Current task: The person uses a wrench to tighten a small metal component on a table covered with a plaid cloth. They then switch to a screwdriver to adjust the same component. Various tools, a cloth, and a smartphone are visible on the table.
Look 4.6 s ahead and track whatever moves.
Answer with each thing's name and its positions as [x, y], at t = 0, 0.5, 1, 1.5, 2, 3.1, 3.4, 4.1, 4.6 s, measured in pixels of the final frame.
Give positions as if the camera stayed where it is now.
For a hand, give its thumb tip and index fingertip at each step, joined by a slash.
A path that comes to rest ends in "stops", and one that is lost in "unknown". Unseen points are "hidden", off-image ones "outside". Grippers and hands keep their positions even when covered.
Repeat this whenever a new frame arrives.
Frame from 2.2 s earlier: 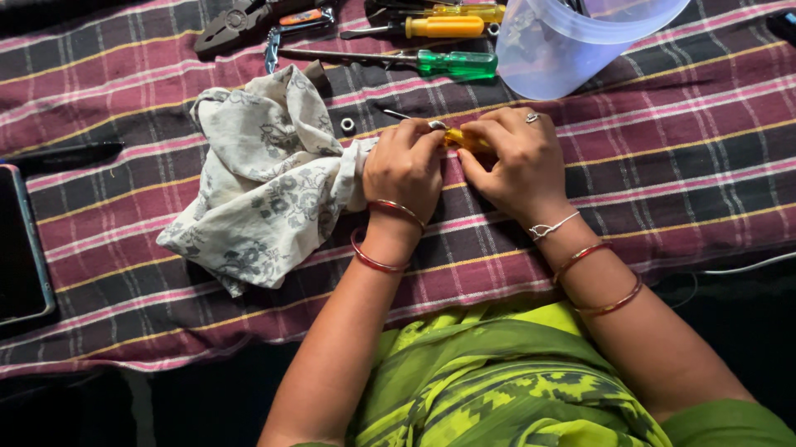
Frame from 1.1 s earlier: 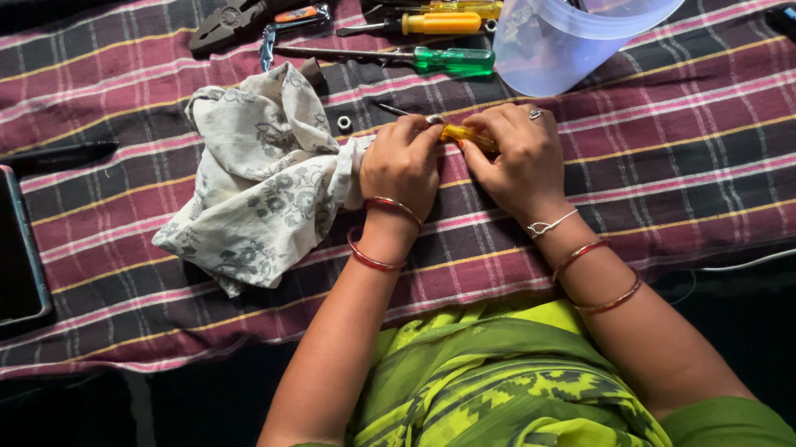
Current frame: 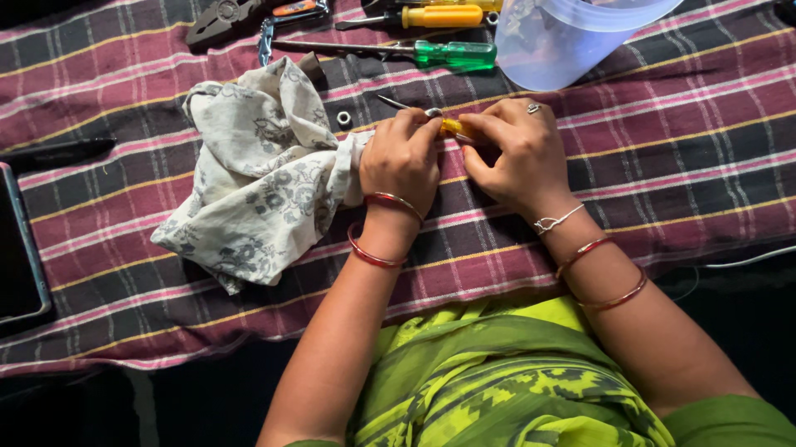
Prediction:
left hand: [435, 138]/[437, 120] [440, 137]/[447, 117] [442, 140]/[453, 113] [443, 142]/[453, 116] [445, 140]/[451, 116] [442, 139]/[449, 122] [442, 140]/[449, 120] [443, 139]/[449, 116] [439, 139]/[451, 111]
right hand: [466, 147]/[466, 123] [465, 143]/[467, 122] [462, 138]/[466, 118] [462, 137]/[465, 120] [461, 134]/[464, 118] [461, 143]/[471, 115] [462, 140]/[471, 120] [467, 144]/[471, 104] [478, 129]/[473, 92]

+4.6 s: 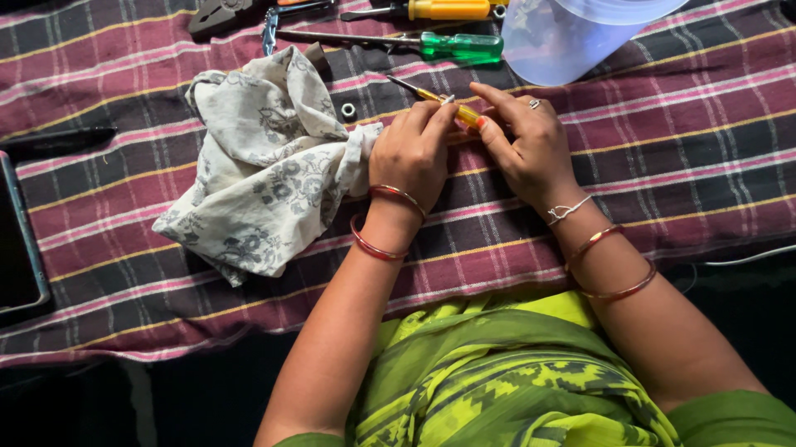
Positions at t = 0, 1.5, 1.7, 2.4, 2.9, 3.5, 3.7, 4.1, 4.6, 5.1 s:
left hand: [442, 134]/[454, 105] [432, 123]/[439, 99] [445, 127]/[452, 102] [472, 155]/[493, 122] [454, 133]/[461, 111] [446, 130]/[451, 105] [456, 135]/[464, 109] [467, 146]/[483, 117] [449, 127]/[450, 102] [471, 152]/[488, 122]
right hand: [481, 123]/[477, 85] [468, 129]/[479, 104] stops

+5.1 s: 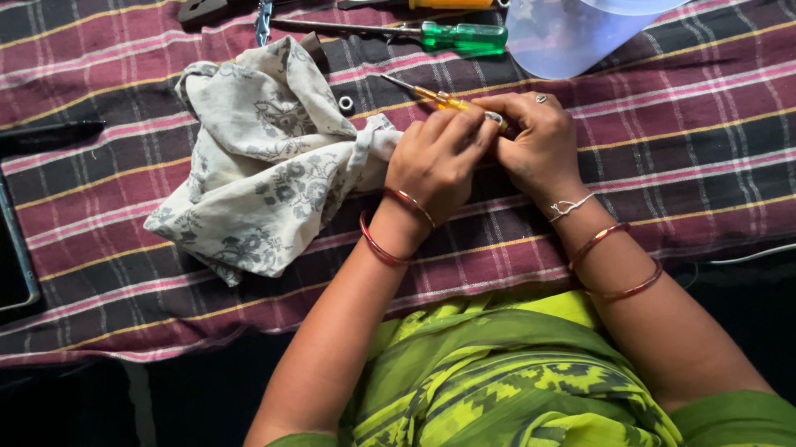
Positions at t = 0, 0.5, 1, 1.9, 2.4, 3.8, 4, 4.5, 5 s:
small translucent yellow tester screwdriver: [444, 101] [445, 101] [448, 100] [444, 103] [442, 108] [449, 123] stops
white cloth with grey floral print: [265, 159] [268, 159] [267, 158] [266, 158] [269, 163] [275, 177] [275, 179] [283, 178] [279, 174]
left hand: [475, 149]/[492, 118] [475, 150]/[492, 123] [455, 129]/[462, 107] [458, 129]/[462, 107] [475, 148]/[489, 128] [457, 146]/[463, 127] [460, 147]/[463, 126] [488, 167]/[500, 139] [450, 143]/[455, 122]
right hand: [491, 122]/[482, 102] [491, 122]/[481, 101] [483, 127]/[481, 102] [482, 131]/[480, 107] [489, 130]/[478, 112] [478, 146]/[482, 119] stops

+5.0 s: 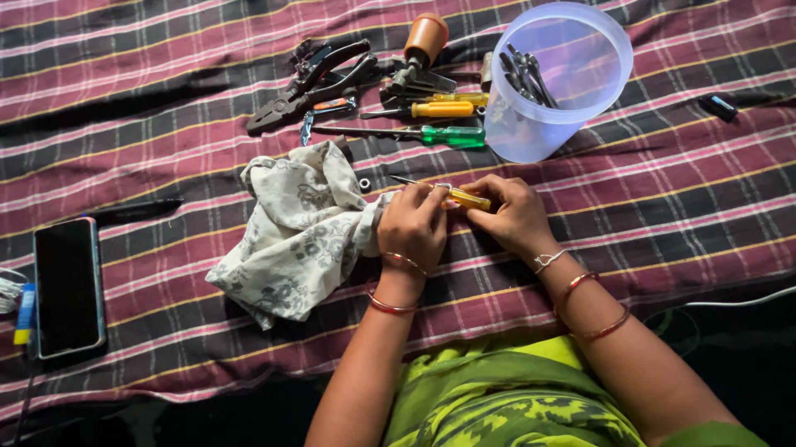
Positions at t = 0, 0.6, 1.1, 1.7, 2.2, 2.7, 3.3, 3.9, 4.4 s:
left hand: [442, 204]/[444, 188] [451, 207]/[457, 190] [471, 216]/[469, 194] [464, 213]/[466, 195] [453, 210]/[455, 191] [470, 219]/[473, 191] [475, 220]/[489, 197] [472, 218]/[483, 195] [447, 205]/[443, 185]

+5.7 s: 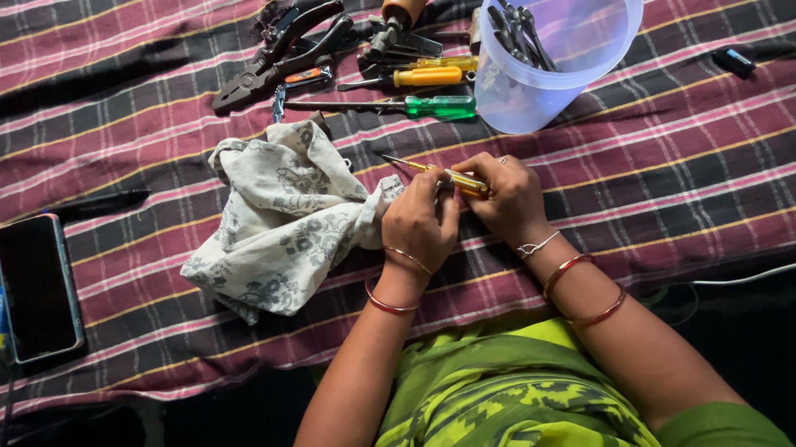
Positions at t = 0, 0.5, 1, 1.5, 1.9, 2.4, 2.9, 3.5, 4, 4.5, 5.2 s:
small translucent yellow tester screwdriver: [437, 174] [433, 178] [429, 177] [424, 177] [428, 173] [427, 174] [427, 174] [427, 174] [428, 175] [422, 178] [415, 169]
left hand: [449, 193]/[445, 174] [455, 200]/[449, 179] [470, 212]/[465, 181] [470, 213]/[474, 186] [463, 207]/[458, 178] [444, 195]/[439, 171] [454, 201]/[450, 178] [465, 207]/[460, 179] [467, 202]/[460, 175] [467, 209]/[470, 189] [462, 199]/[431, 168]

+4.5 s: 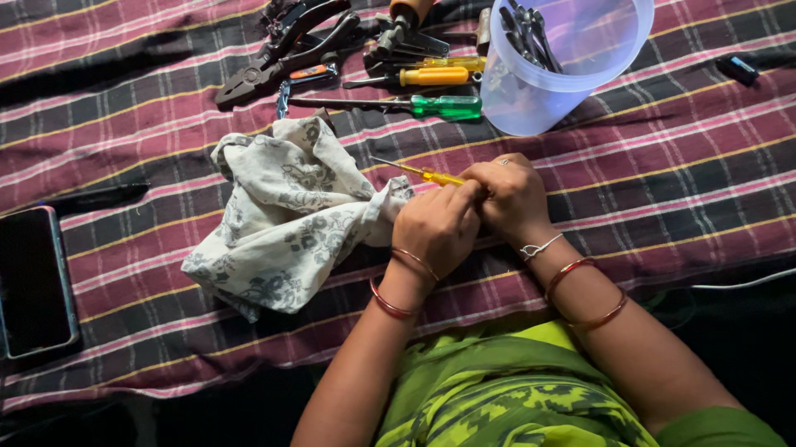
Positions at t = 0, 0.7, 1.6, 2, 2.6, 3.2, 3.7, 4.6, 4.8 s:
small translucent yellow tester screwdriver: [428, 175] [421, 166] [460, 172] [451, 169] [445, 170] [456, 176] [454, 177] [457, 190] [458, 192]
left hand: [473, 207]/[477, 187] [468, 197]/[439, 165] [468, 206]/[451, 180] [397, 162]/[390, 149] [460, 191]/[458, 160] [411, 159]/[406, 143] [423, 163]/[407, 140] [409, 165]/[421, 163] [410, 170]/[423, 172]
right hand: [471, 185]/[465, 180] [460, 186]/[459, 168] [465, 180]/[460, 154] [460, 180]/[465, 166] [464, 182]/[464, 172] [456, 185]/[462, 176] [455, 184]/[460, 175] [445, 199]/[455, 183] [448, 200]/[457, 181]

